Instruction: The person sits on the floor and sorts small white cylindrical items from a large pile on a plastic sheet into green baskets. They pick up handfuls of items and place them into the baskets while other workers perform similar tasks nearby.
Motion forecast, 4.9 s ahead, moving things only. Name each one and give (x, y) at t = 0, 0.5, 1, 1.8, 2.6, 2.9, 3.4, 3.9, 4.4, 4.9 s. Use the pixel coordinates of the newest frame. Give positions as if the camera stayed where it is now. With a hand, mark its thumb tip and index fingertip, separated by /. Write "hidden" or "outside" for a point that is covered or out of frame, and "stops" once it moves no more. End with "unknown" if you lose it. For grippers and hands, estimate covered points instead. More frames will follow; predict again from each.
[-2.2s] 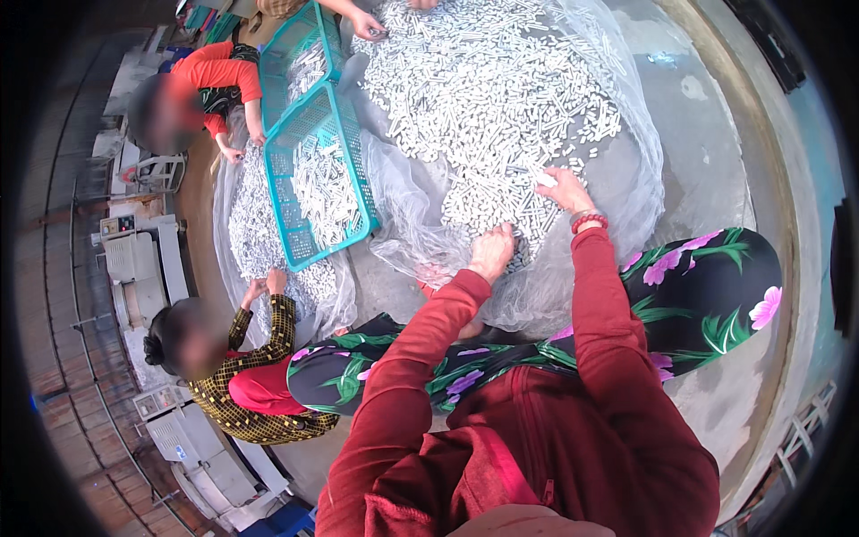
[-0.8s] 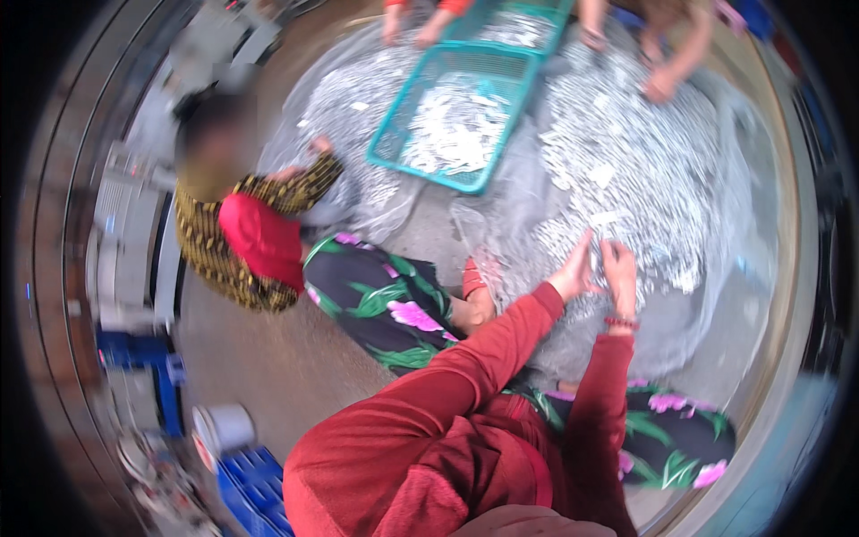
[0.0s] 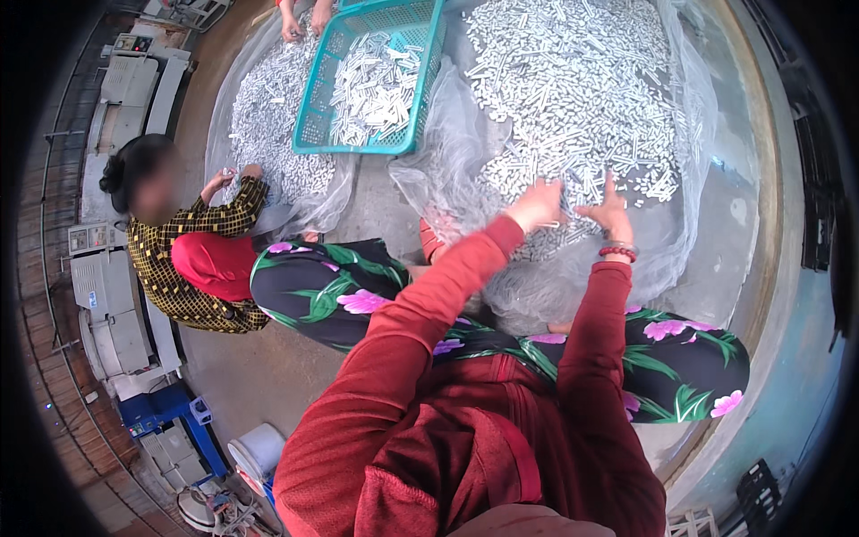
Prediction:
handful of white sticks: hidden hidden hidden (577, 191) (560, 184) (557, 190) hidden hidden hidden hidden
left hand: (561, 216)/(557, 187) (527, 188)/(523, 169) (546, 175)/(528, 148) (541, 186)/(528, 148) (540, 160)/(559, 168) (542, 168)/(558, 171) (338, 50)/(364, 46) (546, 183)/(538, 161) (540, 172)/(537, 175) (531, 178)/(524, 172)
right hand: (577, 211)/(612, 171) (559, 185)/(573, 167) (558, 195)/(573, 180) (590, 177)/(582, 172) (567, 166)/(566, 163) (567, 174)/(567, 167) (592, 174)/(622, 152) (582, 186)/(588, 182) (580, 183)/(581, 177) (595, 175)/(585, 163)

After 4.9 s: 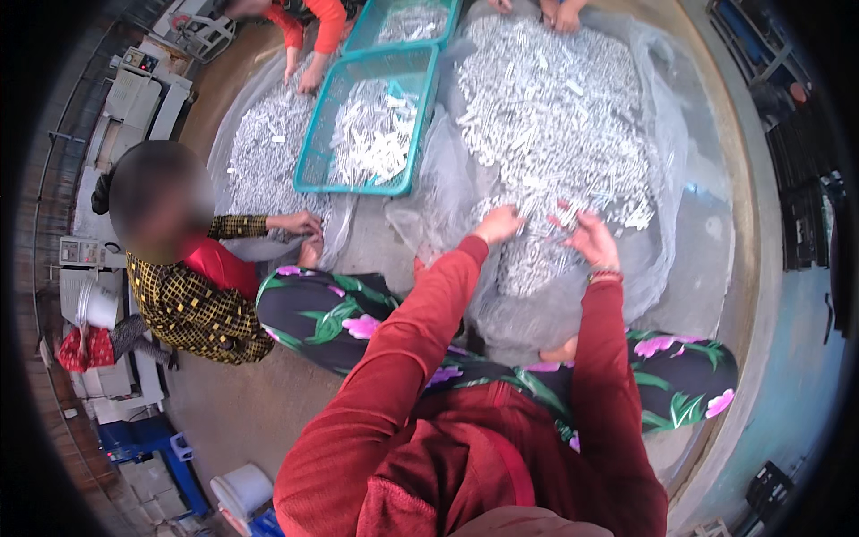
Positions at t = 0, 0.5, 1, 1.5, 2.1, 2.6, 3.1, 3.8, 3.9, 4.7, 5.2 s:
handful of white sticks: hidden hidden hidden hidden (517, 210) (515, 211) (513, 211) hidden hidden (506, 195) (505, 199)
left hand: (523, 218)/(516, 214) (568, 209)/(560, 203) (529, 226)/(528, 225) (537, 196)/(539, 203) (530, 211)/(521, 217) (535, 219)/(533, 218) (519, 194)/(535, 192) (539, 234)/(524, 227) (533, 220)/(521, 217) (522, 184)/(521, 189) (515, 208)/(514, 206)
right hand: (580, 211)/(571, 201) (601, 221)/(609, 217) (577, 227)/(580, 224) (594, 210)/(587, 210) (573, 246)/(583, 243) (575, 234)/(589, 231) (561, 232)/(569, 220) (575, 210)/(589, 220) (568, 210)/(583, 219) (579, 230)/(582, 227) (575, 226)/(575, 233)

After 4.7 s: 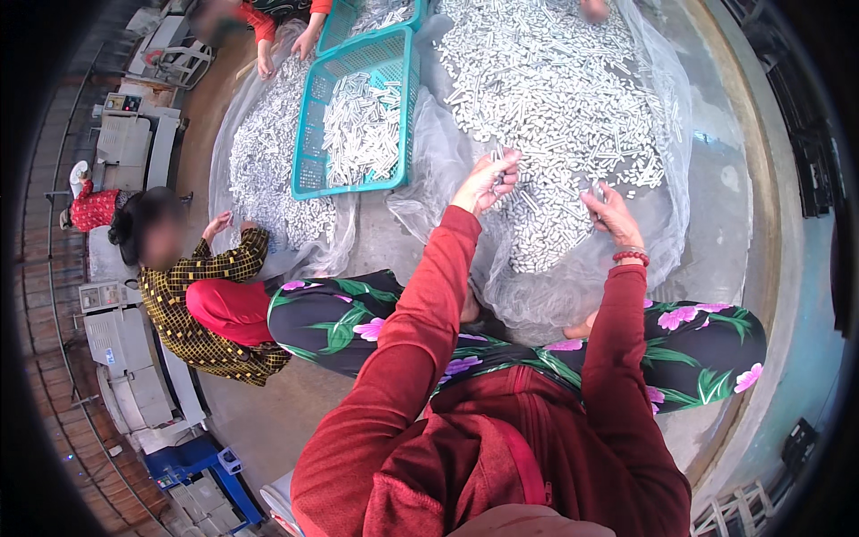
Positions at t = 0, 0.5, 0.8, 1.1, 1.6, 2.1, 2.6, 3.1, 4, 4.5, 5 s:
handful of white sticks: (499, 170) (502, 173) (527, 181) (531, 184) (537, 188) (543, 193) (466, 124) hidden hidden hidden hidden
handful of white sticks: (596, 193) (584, 200) (613, 184) (607, 184) (598, 185) hidden hidden hidden hidden hidden hidden
left hand: (514, 157)/(515, 161) (513, 181)/(512, 179) (539, 179)/(542, 176) (534, 210)/(531, 210) (537, 199)/(535, 198) (527, 163)/(549, 172) (433, 115)/(454, 103) (569, 192)/(572, 186) (578, 248)/(579, 241) (521, 184)/(516, 181) (557, 154)/(547, 141)
right hand: (585, 196)/(587, 191) (580, 191)/(581, 198) (614, 179)/(609, 180) (560, 192)/(576, 181) (598, 164)/(594, 168) (567, 162)/(572, 149) (581, 156)/(584, 126) (604, 201)/(619, 186) (612, 204)/(620, 192) (620, 164)/(622, 163) (618, 145)/(635, 162)

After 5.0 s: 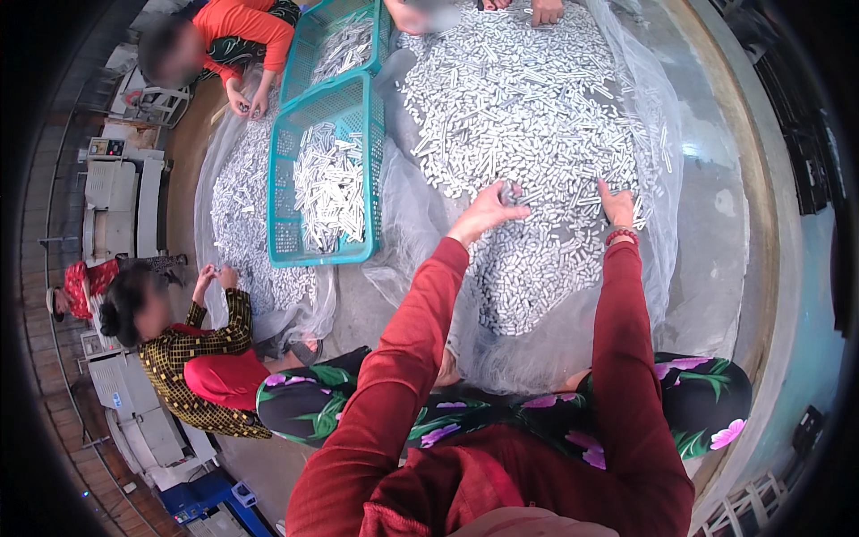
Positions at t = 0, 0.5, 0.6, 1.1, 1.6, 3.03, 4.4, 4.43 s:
left hand: (529, 212)/(518, 194) (507, 234)/(479, 231) (490, 220)/(476, 223) (517, 220)/(507, 210) (519, 264)/(512, 253) (526, 241)/(522, 236) (533, 259)/(528, 264) (538, 265)/(534, 270)
right hand: (597, 182)/(617, 196) (513, 238)/(537, 237) (508, 241)/(533, 244) (550, 218)/(561, 233) (558, 224)/(555, 221) (564, 235)/(575, 225) (560, 257)/(574, 255) (561, 254)/(572, 255)

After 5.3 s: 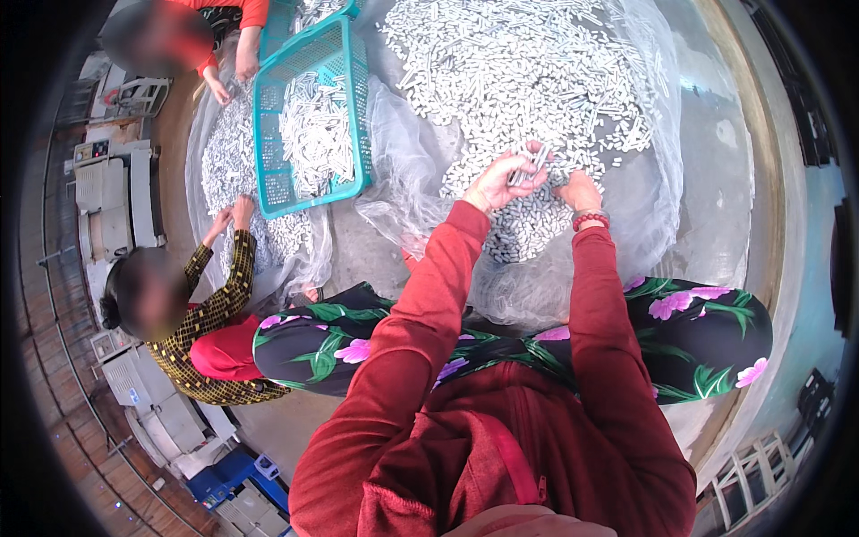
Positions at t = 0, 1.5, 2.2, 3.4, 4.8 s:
handful of white sticks: (529, 166) (428, 126) hidden hidden hidden
left hand: (534, 164)/(543, 155) (400, 122)/(414, 113) (477, 111)/(455, 78) (512, 151)/(510, 146) (490, 169)/(492, 165)
right hand: (556, 188)/(571, 183) (525, 127)/(527, 99) (612, 101)/(631, 101) (538, 165)/(544, 148) (542, 137)/(557, 124)

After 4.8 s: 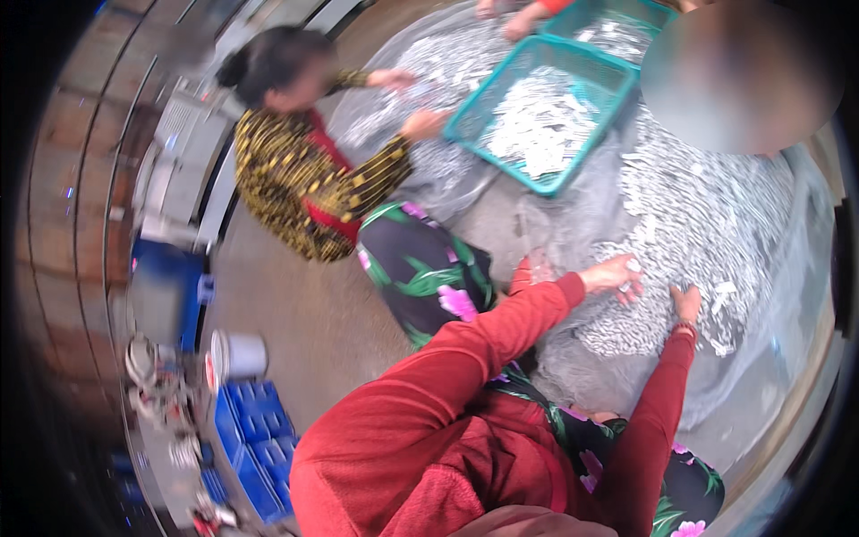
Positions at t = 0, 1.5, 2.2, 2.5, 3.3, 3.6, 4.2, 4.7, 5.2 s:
left hand: (636, 272)/(636, 270) (641, 300)/(640, 282) (670, 285)/(664, 272) (636, 266)/(646, 274) (551, 122)/(582, 111) (633, 190)/(642, 197) (648, 233)/(627, 212) (659, 256)/(652, 243) (638, 281)/(652, 263)
right hand: (671, 281)/(685, 282) (689, 320)/(686, 312) (690, 298)/(698, 304) (675, 290)/(683, 296) (725, 277)/(748, 269) (724, 278)/(737, 280) (680, 266)/(700, 282) (641, 274)/(654, 256) (668, 294)/(676, 280)

